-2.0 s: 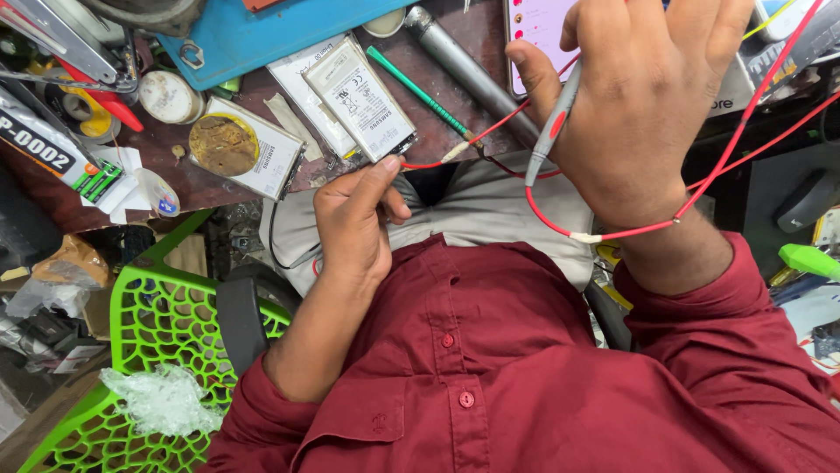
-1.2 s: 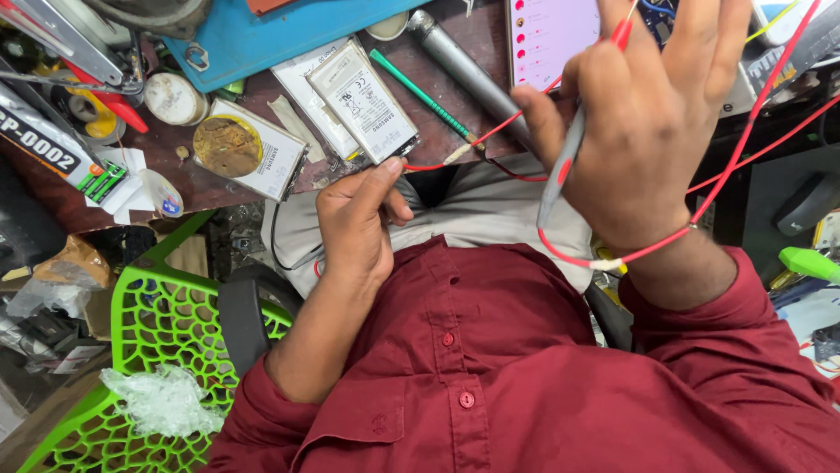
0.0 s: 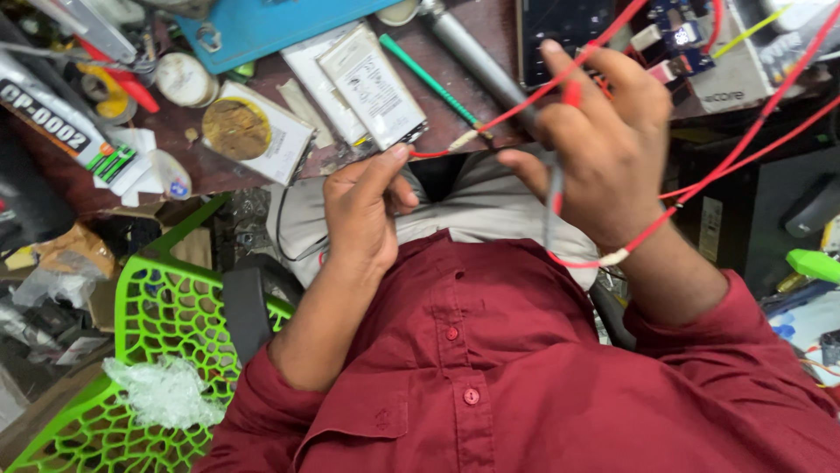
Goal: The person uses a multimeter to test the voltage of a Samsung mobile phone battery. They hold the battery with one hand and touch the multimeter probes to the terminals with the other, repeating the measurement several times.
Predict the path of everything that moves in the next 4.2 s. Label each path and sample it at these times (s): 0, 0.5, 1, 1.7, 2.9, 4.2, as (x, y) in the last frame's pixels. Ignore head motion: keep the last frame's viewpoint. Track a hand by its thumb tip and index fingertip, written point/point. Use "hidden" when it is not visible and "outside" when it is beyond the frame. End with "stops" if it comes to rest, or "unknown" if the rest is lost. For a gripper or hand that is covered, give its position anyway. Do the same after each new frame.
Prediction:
grey and red multimeter probe: (559, 171) (505, 256) (468, 214) (475, 195) (487, 207) (513, 207)
left hand: (397, 152)/(409, 158) (403, 153)/(415, 167) (407, 153)/(419, 165) (405, 144)/(415, 162) (411, 147)/(417, 168) (432, 152)/(443, 163)
right hand: (500, 158)/(546, 128) (477, 230)/(477, 218) (435, 185)/(443, 177) (443, 167)/(450, 158) (455, 181)/(468, 172) (475, 179)/(486, 167)

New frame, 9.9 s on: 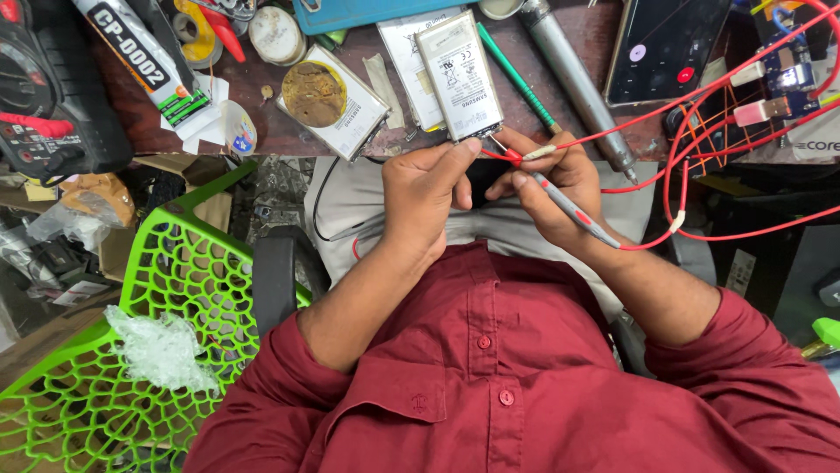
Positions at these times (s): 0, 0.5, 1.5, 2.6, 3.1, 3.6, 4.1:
grey and red multimeter probe: (558, 197) (556, 199) (553, 202) (549, 199) (544, 201) (543, 205) (540, 210)
left hand: (472, 145)/(482, 157) (472, 147)/(481, 164) (469, 152)/(478, 164) (467, 148)/(476, 163) (462, 148)/(469, 163) (461, 152)/(469, 168) (461, 158)/(466, 175)
right hand: (521, 179)/(531, 162) (520, 181)/(529, 165) (516, 184)/(527, 168) (512, 183)/(523, 167) (506, 185)/(510, 169) (504, 188)/(504, 175) (503, 193)/(507, 179)

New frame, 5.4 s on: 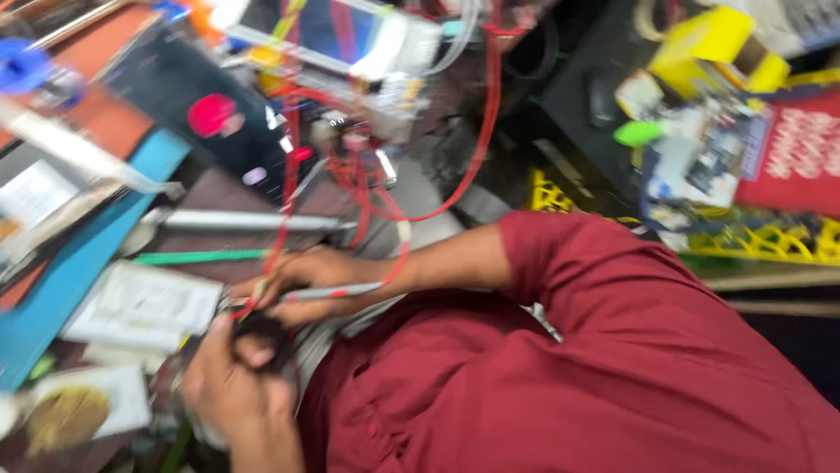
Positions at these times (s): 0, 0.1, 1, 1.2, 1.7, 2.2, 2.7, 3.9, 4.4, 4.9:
grey and red multimeter probe: (312, 293) (314, 298) (381, 259) (379, 255) stops
left hand: (221, 323)/(236, 334) (218, 325)/(238, 339) (285, 291)/(305, 305) (283, 286)/(299, 294) (282, 281)/(302, 288) stops
right hand: (282, 319)/(269, 305) (281, 318)/(270, 308) (347, 276)/(340, 268) (345, 270)/(338, 260) stops

